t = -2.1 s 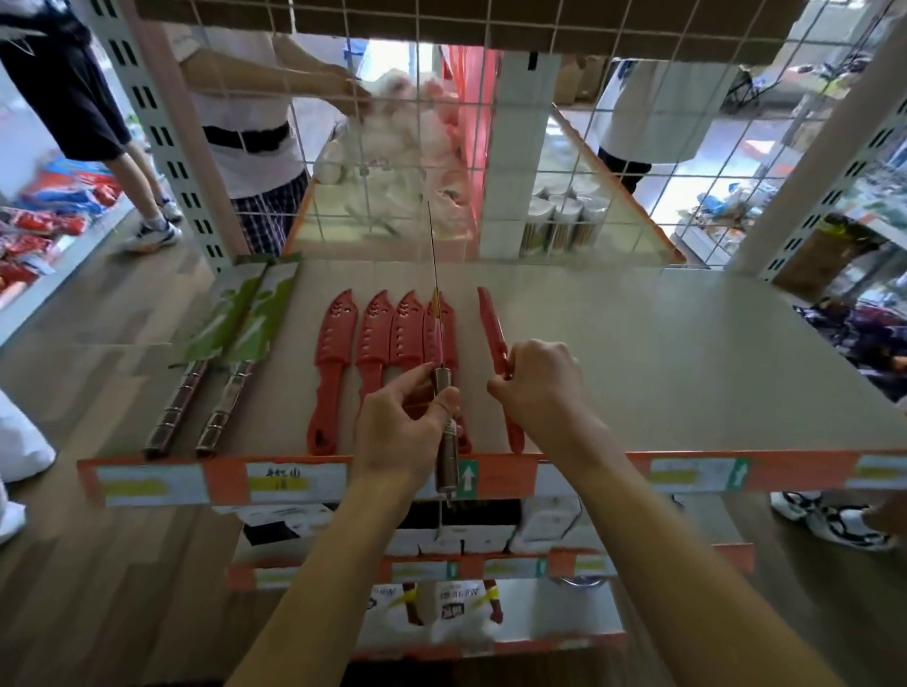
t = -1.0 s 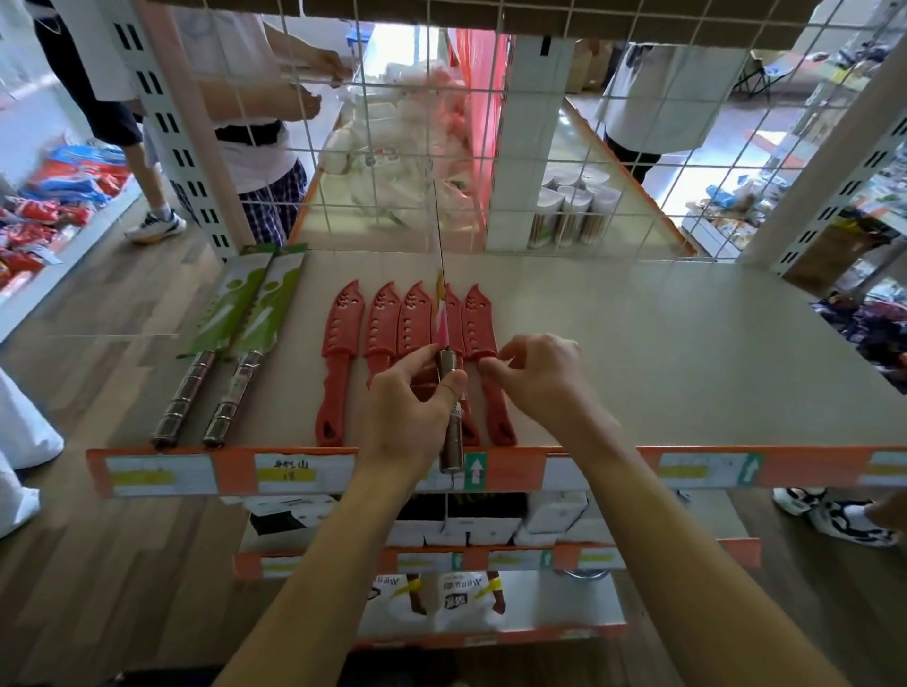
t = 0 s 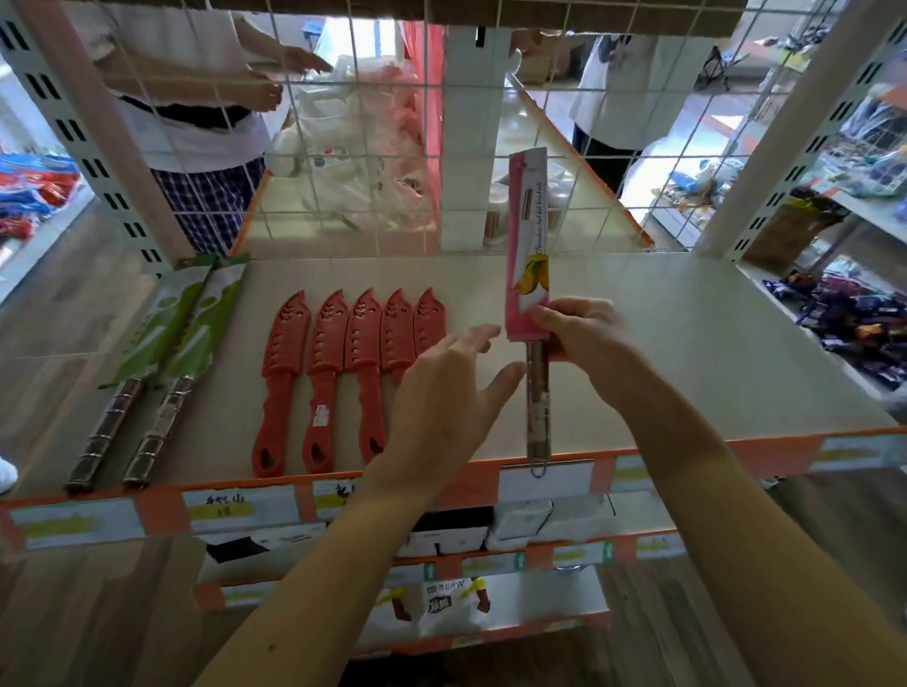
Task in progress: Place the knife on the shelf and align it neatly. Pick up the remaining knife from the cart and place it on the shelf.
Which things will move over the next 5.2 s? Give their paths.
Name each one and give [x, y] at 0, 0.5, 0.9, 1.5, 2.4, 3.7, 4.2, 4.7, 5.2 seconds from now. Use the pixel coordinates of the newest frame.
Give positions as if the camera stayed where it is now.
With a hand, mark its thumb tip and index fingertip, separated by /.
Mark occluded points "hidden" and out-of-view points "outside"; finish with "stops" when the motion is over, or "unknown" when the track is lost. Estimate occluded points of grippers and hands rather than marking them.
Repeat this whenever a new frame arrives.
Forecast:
steel knife in pink packaging: [531, 314] [520, 322] [518, 339] [515, 338] [517, 342] [514, 361] stops
left hand: [529, 358]/[503, 307] [531, 370]/[515, 319] [544, 400]/[528, 365] [574, 419]/[543, 389] [572, 434]/[563, 414] outside/[296, 627] outside outside outside
right hand: [527, 306]/[516, 311] [517, 316]/[509, 325] [511, 332]/[504, 342] [508, 337]/[508, 343] [529, 336]/[527, 327] outside/[413, 625] outside outside outside

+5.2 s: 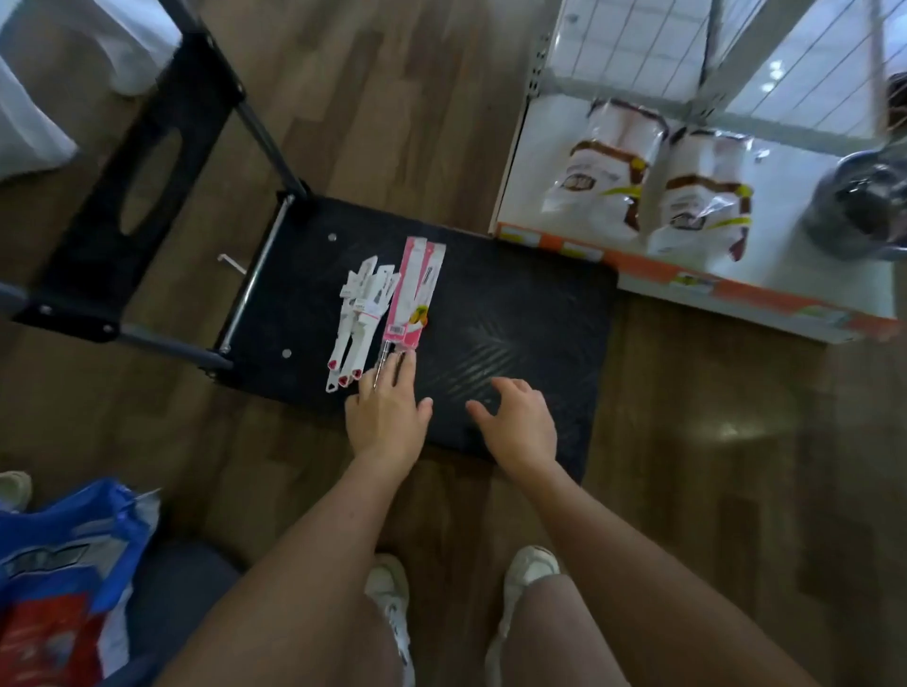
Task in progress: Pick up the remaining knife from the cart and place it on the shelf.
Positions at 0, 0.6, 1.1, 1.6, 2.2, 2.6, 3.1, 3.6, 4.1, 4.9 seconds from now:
steel knife in pink packaging: [414, 329] [414, 329] [418, 320] [420, 325] [447, 318] [529, 268] outside hidden hidden hidden
steel knife in pink packaging: [397, 324] [397, 324] [401, 315] [404, 319] [432, 308] [471, 253] outside hidden hidden hidden
left hand: [429, 390]/[406, 339] [393, 377]/[370, 348] [391, 374]/[379, 360] [408, 372]/[399, 379] [424, 364]/[428, 364] [475, 329]/[482, 328] unknown
right hand: [471, 394]/[493, 369] [396, 368]/[417, 364] [381, 363]/[397, 373] [400, 358]/[408, 369] [421, 349]/[425, 356] [497, 306]/[497, 325] unknown

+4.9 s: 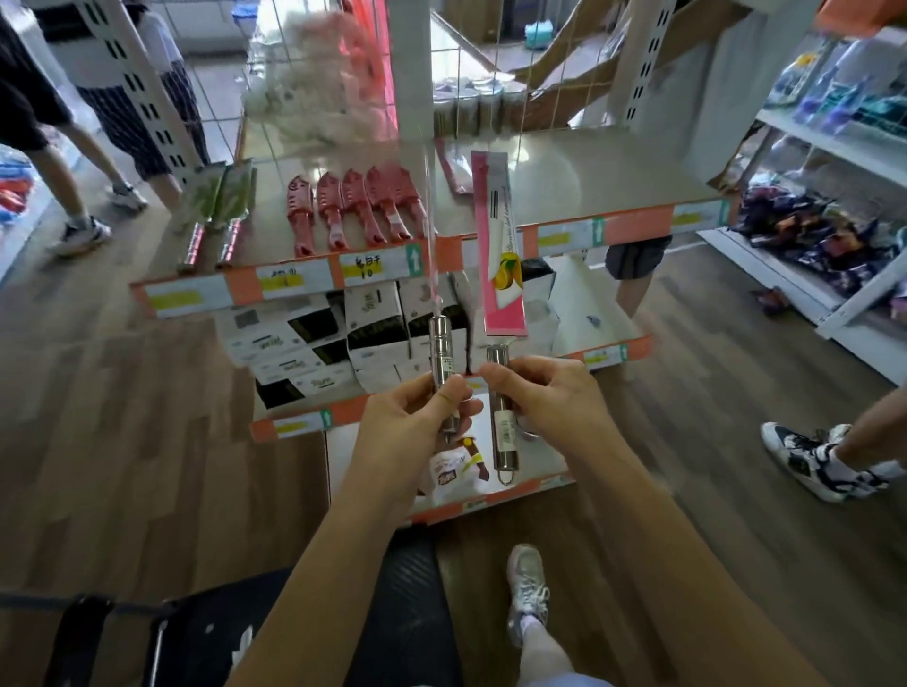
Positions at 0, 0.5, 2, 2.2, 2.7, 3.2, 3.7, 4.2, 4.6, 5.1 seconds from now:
steel knife in pink packaging: [503, 319] [565, 180] [533, 174] [522, 174] [511, 175] [500, 174] [508, 159] stops
steel knife in pink packaging: [437, 297] [527, 154] [489, 141] [486, 141] [486, 144] [484, 146] [498, 144] [533, 139] [543, 134] [563, 114]
left hand: [460, 373]/[470, 374] [550, 206]/[556, 215] [513, 188]/[519, 193] [510, 189]/[517, 191] [509, 188]/[516, 190] [509, 187]/[516, 190] [522, 186]/[530, 184] [565, 180]/[567, 175] [566, 183]/[565, 178] [589, 139]/[595, 158]
right hand: [476, 359]/[479, 384] [551, 208]/[567, 239] [542, 192]/[548, 188] [536, 191]/[532, 178] [511, 181]/[516, 181] [490, 188]/[507, 185] [500, 154]/[504, 176] [514, 150]/[523, 167] [529, 142]/[528, 153] [562, 117]/[540, 140]

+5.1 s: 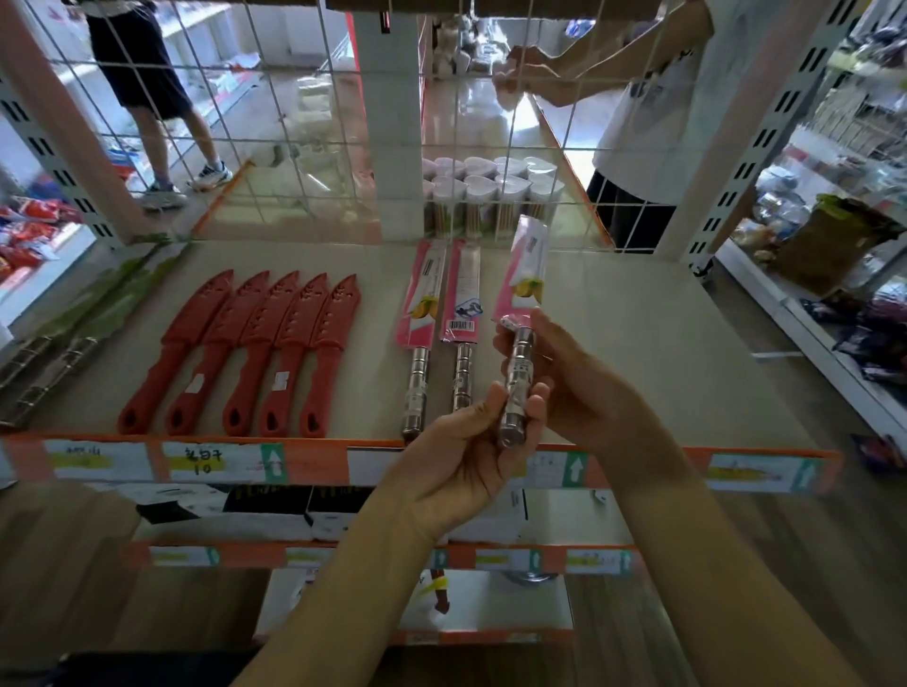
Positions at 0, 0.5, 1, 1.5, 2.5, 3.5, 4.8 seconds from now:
steel knife in pink packaging: [461, 330] [461, 330] [461, 330] [461, 330] [461, 330] [479, 325] [478, 326]
steel knife in pink packaging: [520, 312] [495, 301] [506, 321] [503, 331] [518, 331] stops
left hand: [527, 399]/[563, 391] [510, 371]/[550, 374] [522, 404]/[517, 352] [536, 436]/[529, 374] [560, 462]/[545, 411] [505, 393]/[493, 371] [468, 372]/[460, 343]
right hand: [526, 307]/[492, 328] [500, 319]/[489, 335] [509, 339]/[498, 347] [505, 346]/[500, 359] [521, 340]/[526, 347] [513, 334]/[528, 332] [508, 336]/[520, 318]

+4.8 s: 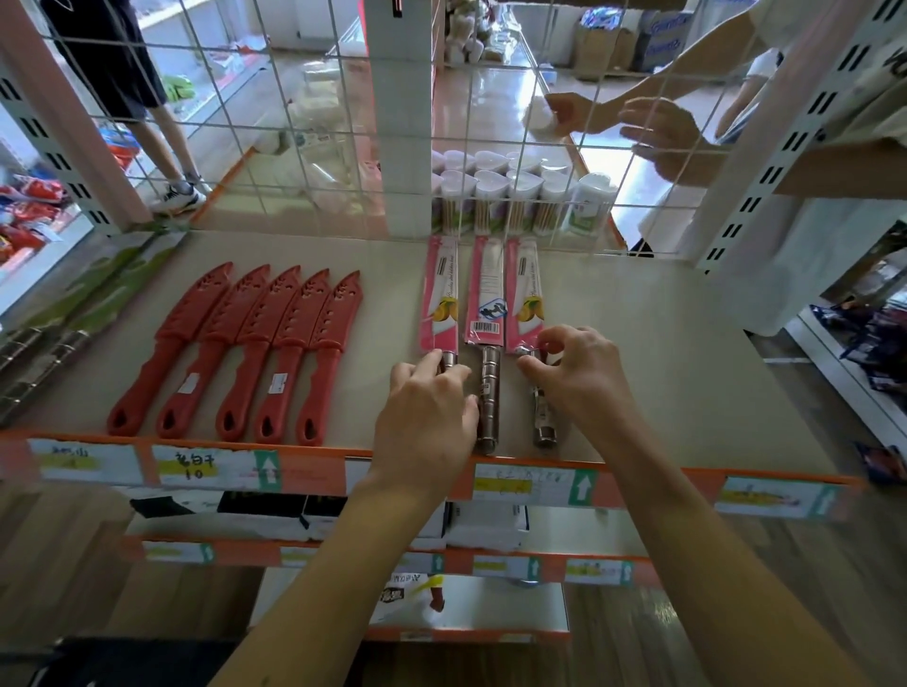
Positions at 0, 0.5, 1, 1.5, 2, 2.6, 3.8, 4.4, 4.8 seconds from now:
left hand: [474, 381]/[466, 349] [487, 393]/[505, 348] [486, 403]/[533, 369] [497, 423]/[537, 406] [499, 440]/[532, 427] [496, 422]/[535, 409] [508, 438]/[525, 372] [522, 447]/[538, 419] [516, 448]/[538, 396]
right hand: [517, 344]/[530, 324] [534, 343]/[540, 334] [534, 343]/[542, 336] [529, 343]/[540, 335] [528, 344]/[538, 332] [516, 326]/[531, 310] [495, 299]/[507, 279] [524, 341]/[529, 326] [522, 341]/[531, 319]

